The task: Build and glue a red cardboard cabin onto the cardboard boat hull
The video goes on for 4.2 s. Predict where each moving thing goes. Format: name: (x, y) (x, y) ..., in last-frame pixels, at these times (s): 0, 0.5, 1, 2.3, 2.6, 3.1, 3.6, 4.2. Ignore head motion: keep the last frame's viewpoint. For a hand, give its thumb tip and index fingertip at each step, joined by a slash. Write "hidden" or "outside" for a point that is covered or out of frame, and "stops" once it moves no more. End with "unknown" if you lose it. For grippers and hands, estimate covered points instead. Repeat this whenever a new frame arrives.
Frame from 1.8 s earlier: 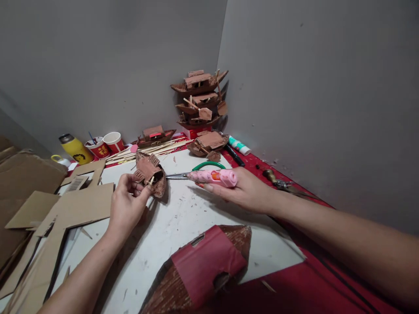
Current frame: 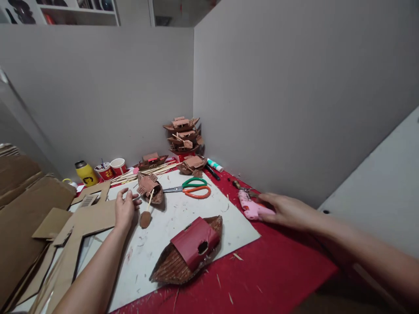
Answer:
small brown cardboard boat with oar: (151, 189) (151, 189) (150, 189) (150, 190) (152, 191) (155, 178) (153, 182) (156, 179)
left hand: (132, 190)/(129, 189) (131, 189)/(134, 190) (141, 191)/(138, 189) (153, 199)/(147, 188) (134, 186)/(131, 184) (129, 190)/(128, 192) (130, 190)/(129, 193) (130, 191)/(132, 194)
right hand: (258, 214)/(252, 202) (177, 191)/(176, 186) (155, 192)/(158, 192) (155, 197)/(158, 198) (159, 192)/(159, 194) (161, 179)/(162, 180) (160, 177)/(160, 176) (162, 168)/(162, 166)

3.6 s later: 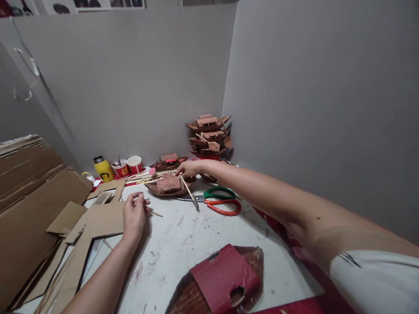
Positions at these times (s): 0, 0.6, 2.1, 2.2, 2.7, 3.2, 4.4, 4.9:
cardboard boat with red cabin: (222, 279) (222, 279) (222, 279) (222, 279) (222, 279) (225, 285) (214, 257) (211, 262)
left hand: (144, 193)/(143, 195) (144, 194)/(146, 197) (157, 230)/(153, 236) (160, 231)/(153, 240) (168, 234)/(160, 241) (167, 236)/(163, 262) (158, 239)/(160, 240) (161, 241)/(164, 236)
right hand: (178, 180)/(177, 178) (180, 170)/(180, 168) (240, 219)/(231, 223) (241, 222)/(231, 225) (233, 232)/(226, 234) (237, 242)/(229, 244) unknown

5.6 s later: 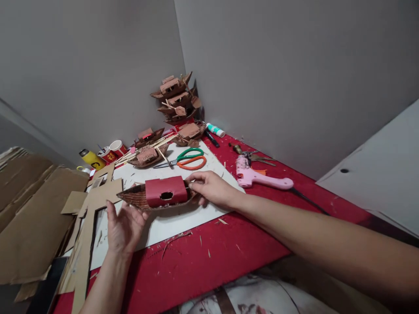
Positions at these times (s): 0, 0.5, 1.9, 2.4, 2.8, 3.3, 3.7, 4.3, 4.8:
cardboard boat with red cabin: (164, 193) (150, 198) (171, 222) (163, 219) (167, 218) (170, 221) (165, 219) (136, 213) (118, 205)
left hand: (110, 199)/(133, 187) (122, 189)/(139, 181) (151, 194)/(169, 195) (142, 192)/(166, 193) (146, 192)/(167, 191) (150, 193)/(170, 193) (142, 193)/(164, 193) (112, 194)/(138, 185) (91, 210)/(108, 193)
right hand: (188, 185)/(183, 185) (176, 207)/(174, 203) (182, 208)/(170, 195) (182, 209)/(172, 182) (184, 247)/(164, 190) (184, 248)/(162, 196) (184, 240)/(165, 191) (181, 214)/(171, 190) (174, 224)/(168, 205)

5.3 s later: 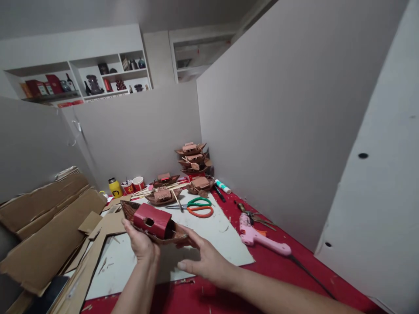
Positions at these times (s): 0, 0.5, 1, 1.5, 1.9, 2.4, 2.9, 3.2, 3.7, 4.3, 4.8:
cardboard boat with red cabin: (154, 222) (173, 207) (180, 206) (181, 212) (181, 214) (182, 216) (190, 228) (196, 233) stops
left hand: (124, 219)/(136, 206) (144, 205)/(148, 195) (163, 218)/(160, 210) (165, 224)/(159, 210) (165, 227)/(160, 211) (172, 234)/(164, 215) (176, 251)/(174, 242) (161, 238)/(159, 250) (163, 229)/(158, 239) (148, 222)/(148, 216) (156, 218)/(152, 218)
right hand: (179, 265)/(175, 224) (195, 221)/(189, 209) (201, 212)/(196, 199) (200, 219)/(193, 203) (202, 222)/(193, 208) (202, 213)/(197, 205) (201, 208)/(196, 206) (205, 206)/(203, 200) (215, 202)/(213, 197) (214, 210)/(212, 199) (210, 212)/(206, 203)

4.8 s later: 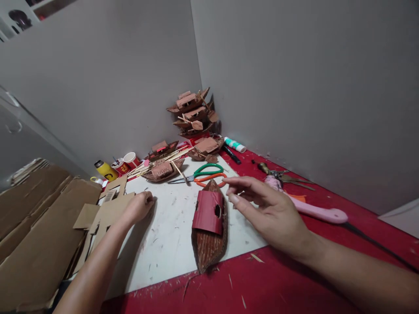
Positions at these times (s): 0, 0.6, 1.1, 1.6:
left hand: (157, 201)/(154, 201) (139, 187)/(136, 187) (143, 174)/(142, 172) (145, 173)/(144, 172)
right hand: (230, 195)/(222, 183) (220, 199)/(213, 192) (216, 203)/(210, 196) (215, 206)/(210, 201)

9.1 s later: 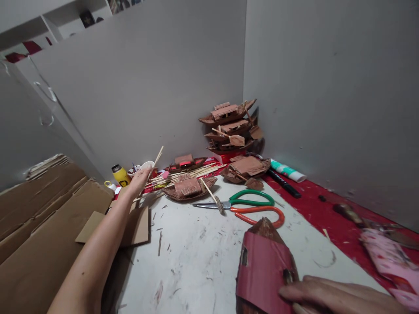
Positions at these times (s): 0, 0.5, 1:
thin wooden stick: (151, 173) (141, 167) (168, 182)
left hand: (155, 170)/(155, 170) (143, 159)/(146, 158) (173, 183)/(177, 188)

